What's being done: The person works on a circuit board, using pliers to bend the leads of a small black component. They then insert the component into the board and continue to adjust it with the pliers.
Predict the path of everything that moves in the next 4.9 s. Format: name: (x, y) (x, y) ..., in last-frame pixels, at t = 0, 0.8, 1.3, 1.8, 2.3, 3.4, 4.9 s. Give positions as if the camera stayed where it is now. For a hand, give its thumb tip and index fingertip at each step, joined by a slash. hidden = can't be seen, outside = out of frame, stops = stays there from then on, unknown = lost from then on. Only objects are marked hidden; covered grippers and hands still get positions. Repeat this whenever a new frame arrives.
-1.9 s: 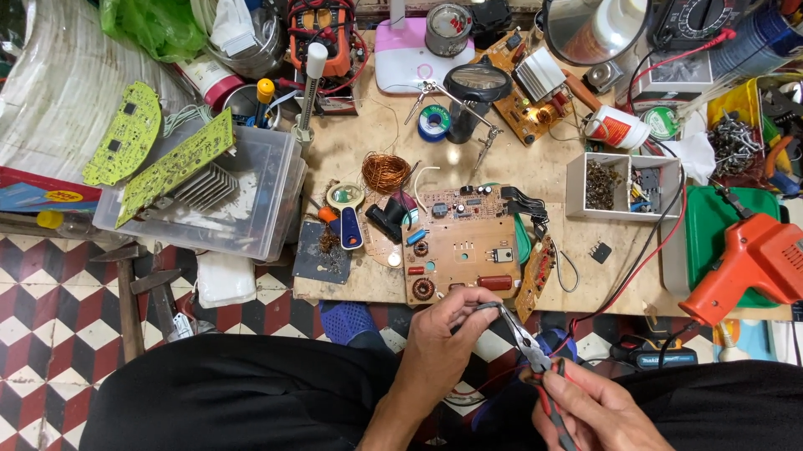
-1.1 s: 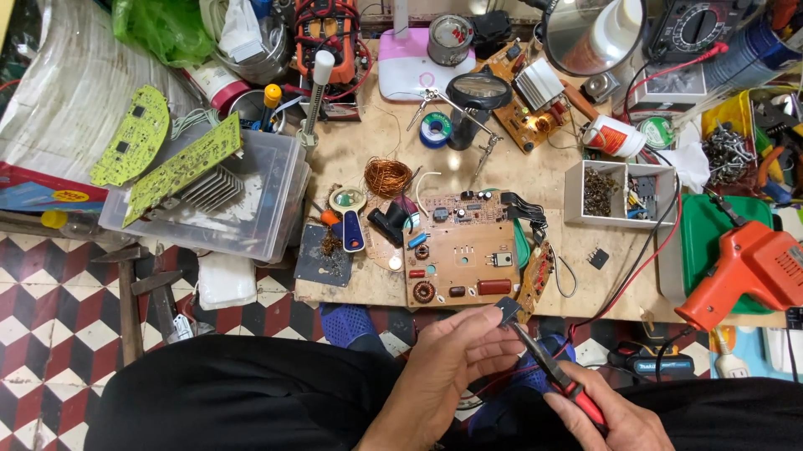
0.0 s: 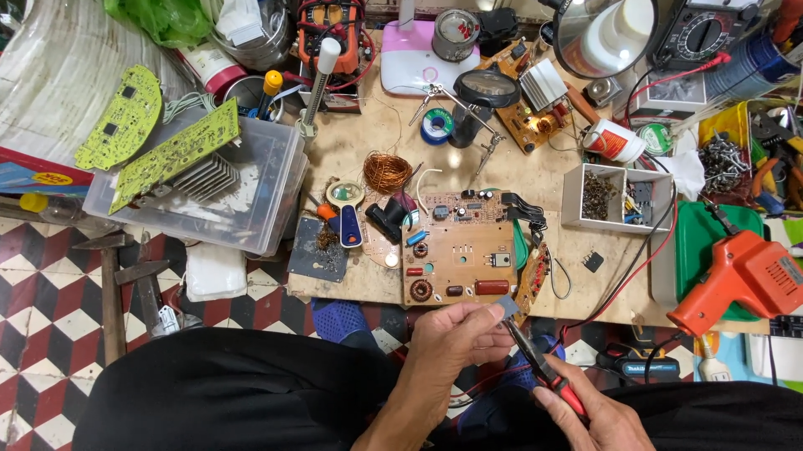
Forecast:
red and black needle-nose pliers: (547, 371) (544, 372) (541, 371) (531, 362) stops
small black component with leads: (507, 307) (506, 307) (501, 314) (484, 294) (477, 291) (479, 299) (478, 301)
left hand: (498, 305)/(506, 312) (502, 307)/(505, 317) (496, 304)/(498, 308) (483, 295)/(472, 292) (483, 298)/(474, 290) (495, 310)/(480, 288) (491, 309)/(481, 293)
right hand: (542, 397)/(543, 354) (537, 395)/(538, 361) (538, 399)/(543, 352) (519, 378)/(507, 364) (516, 374)/(513, 343) (521, 380)/(524, 339) (519, 378)/(521, 342)

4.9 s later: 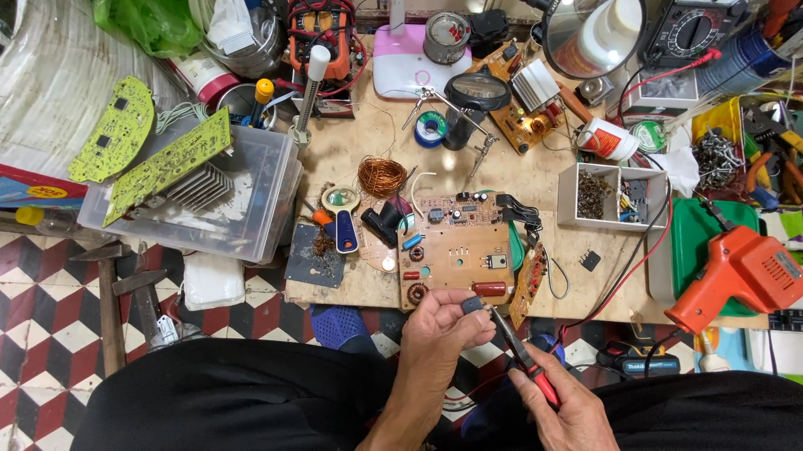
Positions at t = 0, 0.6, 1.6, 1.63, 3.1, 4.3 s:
left hand: (485, 312)/(475, 296) (489, 318)/(479, 299) (487, 316)/(487, 287) (486, 315)/(488, 287) (488, 310)/(496, 306) (490, 314)/(500, 309)
right hand: (516, 380)/(518, 343) (514, 385)/(513, 357) (528, 386)/(504, 375) (531, 385)/(507, 372) (518, 381)/(500, 392) (519, 380)/(506, 411)

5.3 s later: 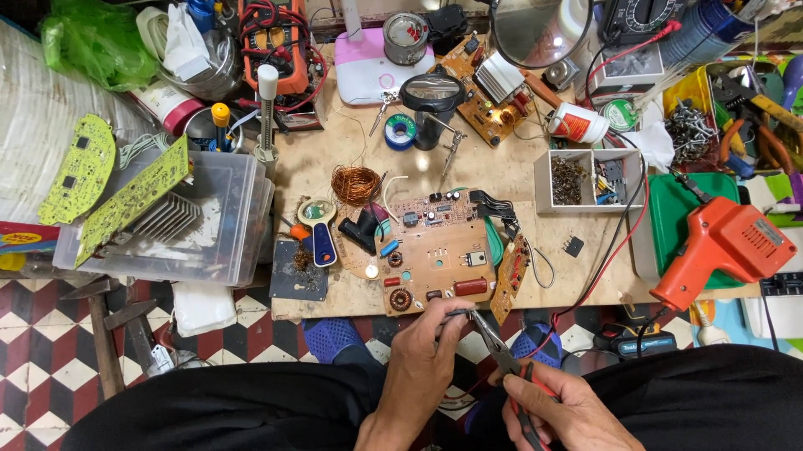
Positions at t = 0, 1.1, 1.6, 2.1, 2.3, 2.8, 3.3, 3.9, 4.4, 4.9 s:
red and black needle-nose pliers: (511, 368) (507, 371) (503, 371) (504, 367) (503, 369) (503, 370) (520, 367) (492, 374) stops
small black component with leads: (455, 313) (455, 317) (455, 316) (455, 312) (451, 313) (455, 314) (431, 304) (445, 310) stops
left hand: (462, 319)/(473, 309) (469, 322)/(469, 320) (468, 321)/(469, 317) (466, 320)/(464, 308) (461, 318)/(460, 308) (465, 321)/(465, 309) (440, 309)/(444, 299) (454, 316)/(453, 308) (457, 319)/(456, 318) (458, 317)/(462, 315)
right hand: (504, 378)/(506, 413) (499, 380)/(492, 388) (492, 377)/(494, 408) (503, 378)/(483, 388) (504, 381)/(484, 387) (501, 380)/(494, 411) (520, 373)/(502, 379) (495, 377)/(475, 384) (492, 371)/(479, 412) (492, 374)/(486, 417)

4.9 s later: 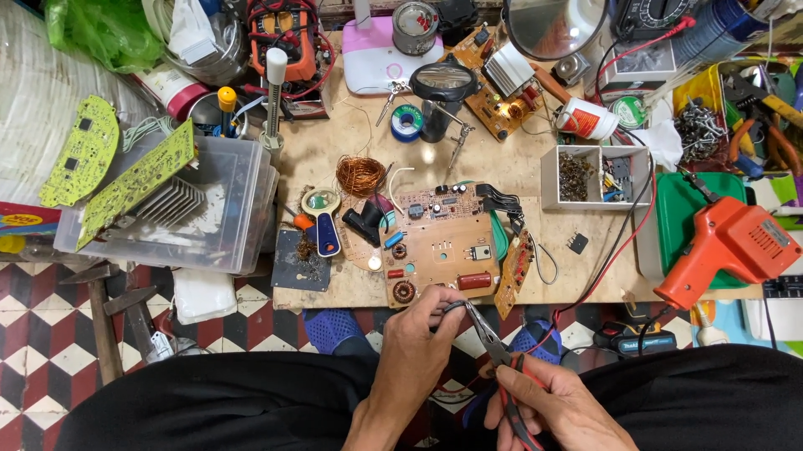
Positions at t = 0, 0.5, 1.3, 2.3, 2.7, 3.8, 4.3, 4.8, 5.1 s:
red and black needle-nose pliers: (503, 361) (508, 362) (504, 361) (544, 335) (598, 266) (579, 254) stops
small black component with leads: (452, 306) (452, 306) (453, 305) (441, 292) (427, 288) (432, 270) (444, 262) (443, 252) (437, 252)
left hand: (463, 309)/(467, 308) (462, 307)/(469, 311) (464, 309)/(466, 304) (448, 294)/(457, 281) (409, 281)/(420, 271) (425, 276)/(423, 268) (437, 267)/(437, 261) (434, 261)/(430, 256) (428, 259)/(433, 251)
right hand: (495, 367)/(488, 410) (502, 369)/(498, 391) (499, 369)/(487, 383) (544, 335)/(519, 337) (574, 269)/(599, 260) unknown

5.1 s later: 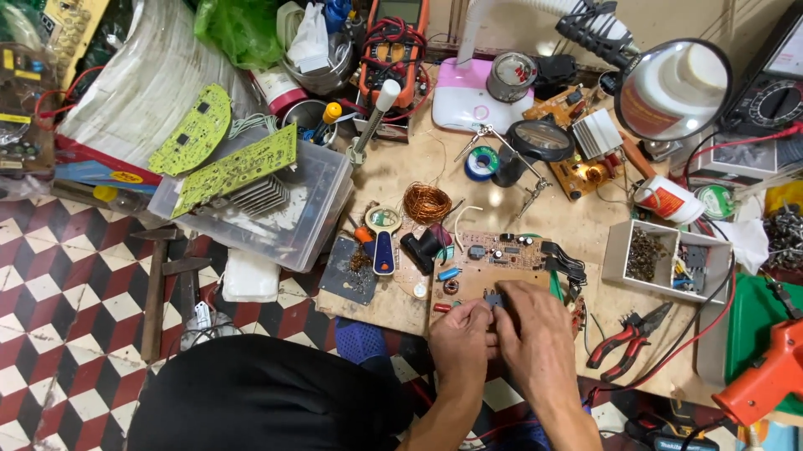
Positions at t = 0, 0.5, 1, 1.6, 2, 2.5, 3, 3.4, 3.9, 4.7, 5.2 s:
left hand: (483, 306)/(488, 299) (482, 294)/(495, 305) (484, 291)/(492, 304) (483, 291)/(493, 305) (482, 291)/(491, 305) (481, 289)/(491, 302) (483, 294)/(488, 304) (484, 296)/(486, 303) stops
right hand: (498, 313)/(503, 282) (504, 314)/(511, 299) (508, 305)/(514, 289) (506, 308)/(512, 291) (506, 307)/(510, 292) (506, 308)/(510, 290) (507, 310)/(515, 294) (512, 306)/(517, 292) (510, 306)/(514, 295) (513, 300)/(514, 292) (513, 297)/(514, 289)

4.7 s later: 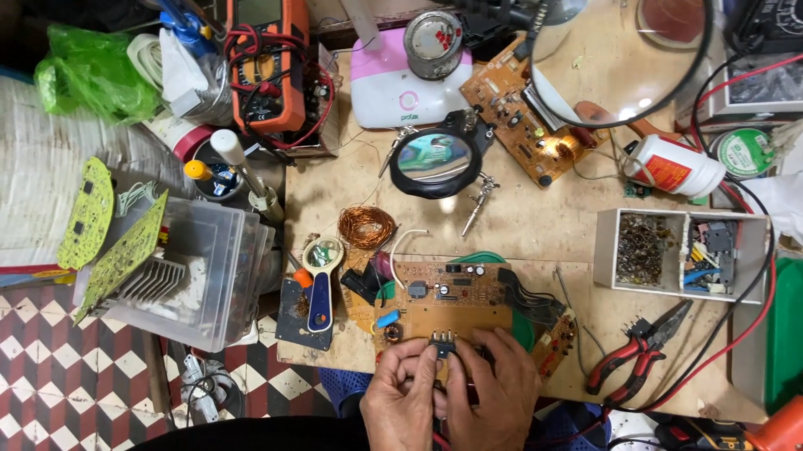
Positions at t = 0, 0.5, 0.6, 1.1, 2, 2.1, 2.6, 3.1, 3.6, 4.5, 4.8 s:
small black component with leads: (443, 348) (442, 348) (442, 348) (442, 348) (442, 348) (443, 348) (444, 348) (444, 347) (440, 347) (426, 354) (402, 383)
large brown circuit board with coils: (444, 328) (438, 328) (438, 329) (439, 328) (440, 328) (441, 328) (442, 328) (442, 329) (441, 328) (423, 354) (402, 385)
left hand: (431, 350)/(429, 344) (430, 352)/(432, 342) (430, 352)/(432, 341) (431, 350)/(433, 342) (432, 349)/(433, 340) (433, 350)/(433, 340) (432, 349)/(434, 338) (431, 343)/(435, 340) (419, 346)/(424, 335) (389, 404)/(400, 398) (340, 409)/(359, 397)
right hand: (455, 357)/(457, 345) (456, 352)/(457, 341) (456, 352)/(458, 342) (455, 353)/(458, 347) (455, 352)/(458, 348) (455, 352)/(458, 347) (455, 352)/(457, 349) (455, 352)/(458, 347) (464, 347)/(468, 336) (471, 303)/(485, 278) (475, 393)/(509, 343)

